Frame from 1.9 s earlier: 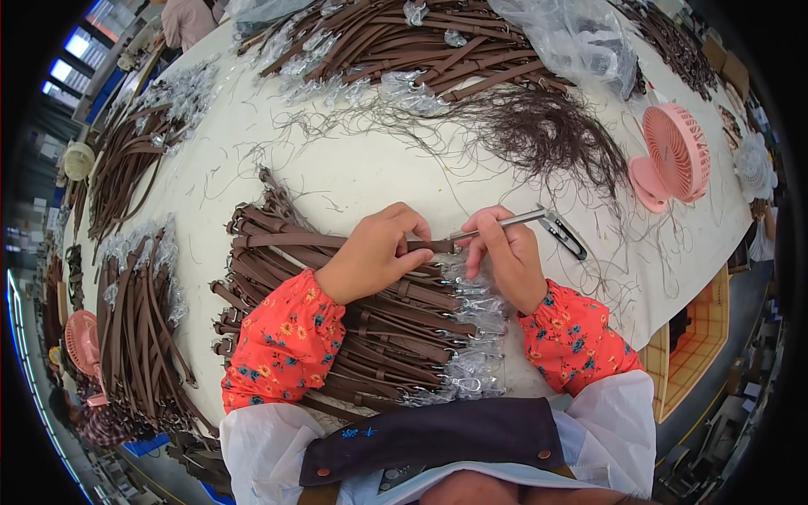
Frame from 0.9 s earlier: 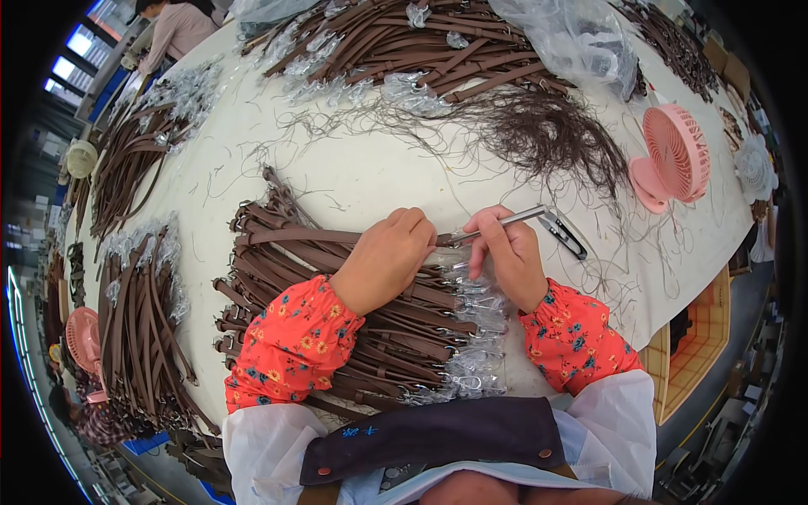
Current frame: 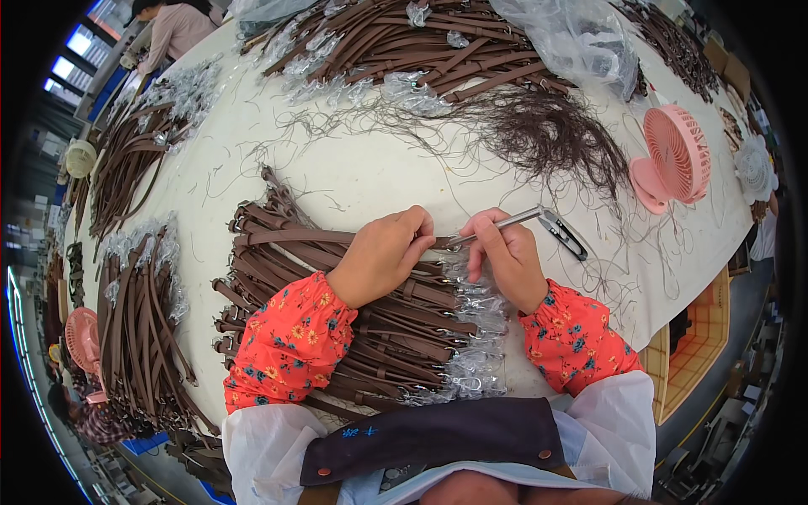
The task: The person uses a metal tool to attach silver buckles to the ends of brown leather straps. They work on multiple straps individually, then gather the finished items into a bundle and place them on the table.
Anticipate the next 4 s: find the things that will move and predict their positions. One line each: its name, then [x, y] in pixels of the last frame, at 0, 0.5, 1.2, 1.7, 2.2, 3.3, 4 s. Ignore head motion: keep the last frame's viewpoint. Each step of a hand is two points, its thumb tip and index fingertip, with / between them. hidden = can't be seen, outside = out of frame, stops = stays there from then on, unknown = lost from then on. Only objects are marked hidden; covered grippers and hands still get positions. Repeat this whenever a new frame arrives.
left hand: [429, 239]/[421, 233] [426, 236]/[421, 225] [430, 250]/[433, 227] [438, 252]/[438, 240] [433, 242]/[429, 240] [429, 237]/[425, 232] [425, 249]/[426, 244]
right hand: [481, 219]/[466, 248] [487, 219]/[466, 237] [497, 212]/[476, 209] [506, 213]/[484, 201] [507, 213]/[482, 209] [476, 226]/[461, 243] [486, 220]/[466, 244]

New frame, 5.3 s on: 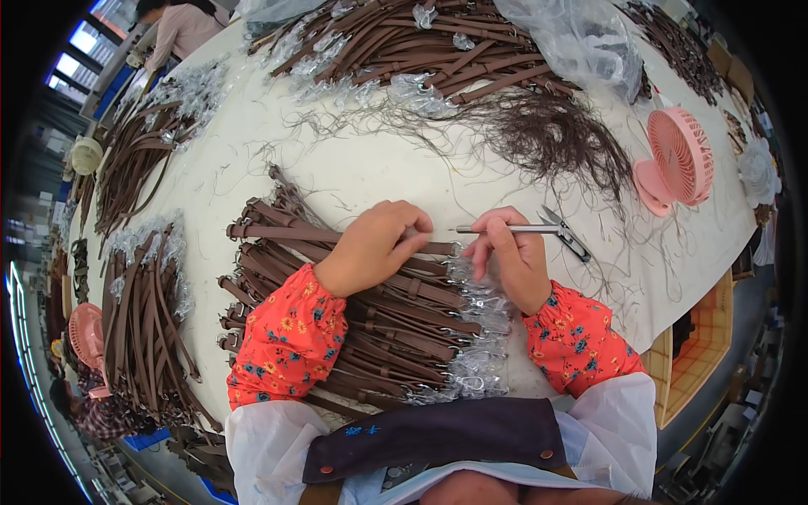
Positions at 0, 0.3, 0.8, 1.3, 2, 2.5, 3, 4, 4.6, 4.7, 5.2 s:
slim metal pointed tool: [510, 229] [510, 231] [530, 291] [646, 226] hidden hidden hidden hidden hidden hidden hidden
bundle of brown leather straps: [376, 319] [376, 319] [376, 319] [376, 319] [376, 319] [346, 309] [266, 306] [238, 314] [296, 302] [493, 338] [604, 63]
left hand: [425, 237]/[425, 227] [417, 266]/[418, 260] [488, 218]/[513, 237] [391, 322]/[397, 279] [270, 410]/[263, 375] [279, 297]/[293, 278] [235, 287]/[233, 204] [194, 247]/[198, 149] [212, 242]/[214, 178] [64, 237]/[72, 185] [70, 198]/[95, 170]
right hand: [494, 224]/[475, 229] [488, 221]/[471, 206] [469, 275]/[473, 266] [641, 201]/[621, 193] [487, 214]/[469, 197] [292, 259]/[318, 241] [265, 270]/[245, 213] [207, 314]/[172, 169] [300, 282]/[286, 195] [334, 228]/[318, 75] outside

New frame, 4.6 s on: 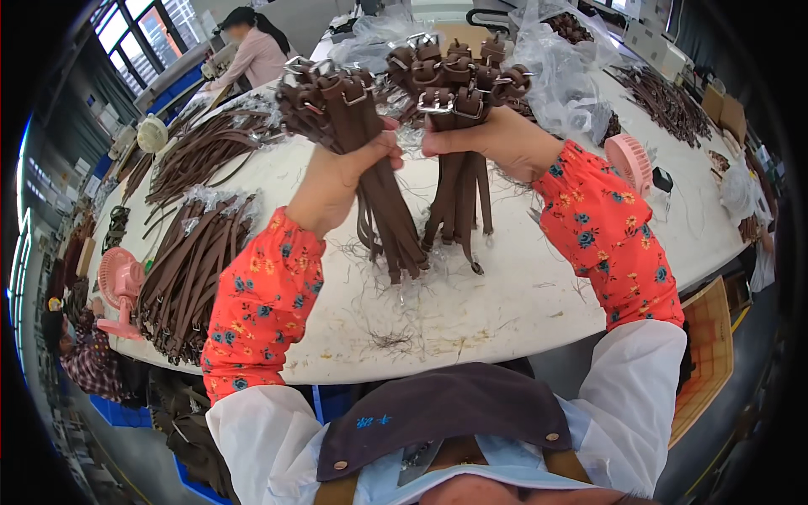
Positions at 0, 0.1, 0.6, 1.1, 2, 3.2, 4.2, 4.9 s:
bundle of brown leather straps: [417, 158] [478, 147] [508, 97] [497, 94] [529, 87] [388, 133] [285, 130] [280, 141]
left hand: [389, 134]/[387, 122] [339, 99]/[339, 89] [305, 97]/[314, 98] [299, 79]/[308, 68] [215, 89]/[235, 82] [354, 93]/[362, 73] [272, 67]/[269, 61] [267, 70]/[272, 69]
right hand: [426, 143]/[421, 127] [449, 113]/[441, 97] [507, 50]/[493, 43] [509, 38]/[497, 33] [536, 19]/[519, 12] [365, 85]/[350, 68] [449, 249]/[445, 238] [420, 224]/[416, 150]

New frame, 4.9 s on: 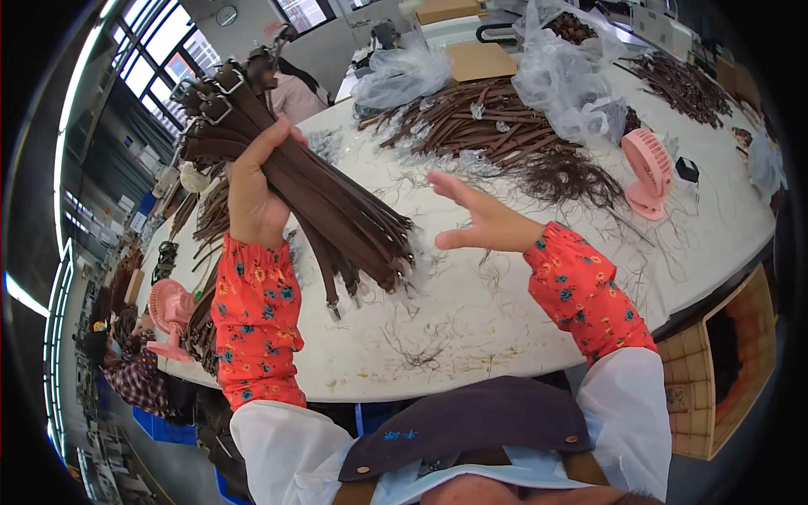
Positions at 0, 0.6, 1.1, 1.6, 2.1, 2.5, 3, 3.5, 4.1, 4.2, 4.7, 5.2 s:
bundle of brown leather straps: [303, 183] [387, 180] [400, 187] [490, 70] [477, 80] [493, 117] [454, 131] [437, 190] [459, 224] [468, 226] [438, 261] [432, 281]
left hand: [280, 124]/[287, 120] [402, 146]/[378, 127] [350, 187]/[382, 181] [431, 276]/[437, 267] [439, 280]/[446, 273] [437, 282]/[443, 274] [444, 279]/[451, 266] [429, 219]/[421, 199] [345, 223]/[342, 215] [407, 313]/[419, 302] [415, 248]/[439, 246] [410, 246]/[431, 243]
right hand: [438, 248]/[433, 177] [389, 282]/[388, 208] [458, 216]/[441, 175] [510, 41]/[473, 21] [502, 66]/[465, 48] [525, 89]/[499, 73] [494, 117]/[471, 89] [472, 185]/[443, 155] [489, 236]/[472, 214] [495, 245]/[481, 224] [451, 297]/[442, 265] [448, 283]/[444, 263]

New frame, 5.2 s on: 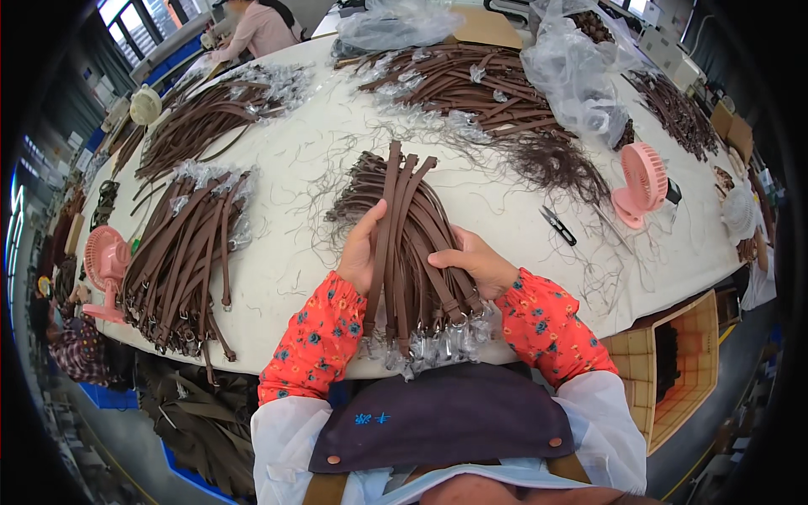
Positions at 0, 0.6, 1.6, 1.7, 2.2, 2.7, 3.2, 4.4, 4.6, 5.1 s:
bundle of brown leather straps: [410, 250] [410, 249] [407, 253] [407, 252] [409, 251] [409, 250] [414, 251] [431, 187] [424, 123] [548, 94]
left hand: [391, 208]/[413, 207] [399, 244]/[411, 238] [384, 243]/[402, 243] [385, 242]/[402, 243] [388, 240]/[404, 238] [384, 242]/[403, 244] [404, 269]/[412, 260] [423, 229]/[427, 209] [356, 204]/[368, 176] [321, 106]/[316, 91]
right hand: [432, 256]/[423, 231] [446, 241]/[448, 200] [424, 238]/[408, 232] [421, 240]/[407, 233] [432, 223]/[427, 220] [598, 47]/[580, 46] [455, 266]/[479, 222] [467, 227]/[445, 190] [525, 172]/[506, 137] [567, 88]/[556, 55]

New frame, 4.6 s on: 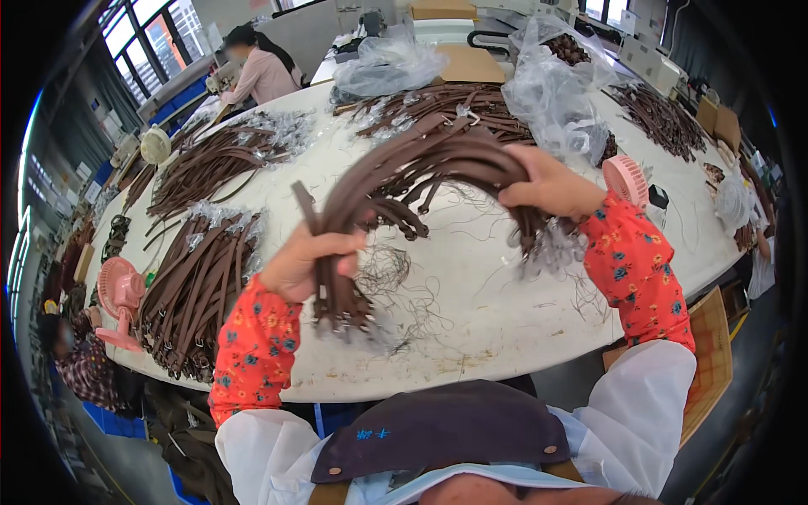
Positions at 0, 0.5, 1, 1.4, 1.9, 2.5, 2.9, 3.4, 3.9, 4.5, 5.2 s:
bundle of brown leather straps: [410, 164] [517, 125] [513, 127] [468, 116] [382, 205] [284, 176] [241, 197] [207, 217] [210, 224] [218, 249] [238, 250]
loose thread scraps: [389, 280] [389, 280] [389, 280] [389, 280] [389, 280] [389, 280] [389, 280] [370, 253] [486, 218] [436, 154] [552, 176]
left hand: [356, 236]/[366, 213] [323, 154]/[318, 140] [324, 153]/[325, 165] [362, 164]/[368, 167] [371, 143]/[393, 146] [295, 153]/[296, 154] [218, 161]/[226, 160] [186, 223]/[205, 194] [194, 226]/[207, 210] [204, 264]/[213, 246] [219, 250]/[226, 249]
right hand: [502, 198]/[485, 169] [536, 116]/[524, 87] [529, 121]/[513, 98] [485, 122]/[465, 89] [400, 208]/[393, 152] [503, 233]/[492, 217] [436, 343]/[416, 309] [385, 278]/[372, 259] [348, 356]/[324, 338] [421, 196]/[422, 181] [509, 216]/[503, 201]

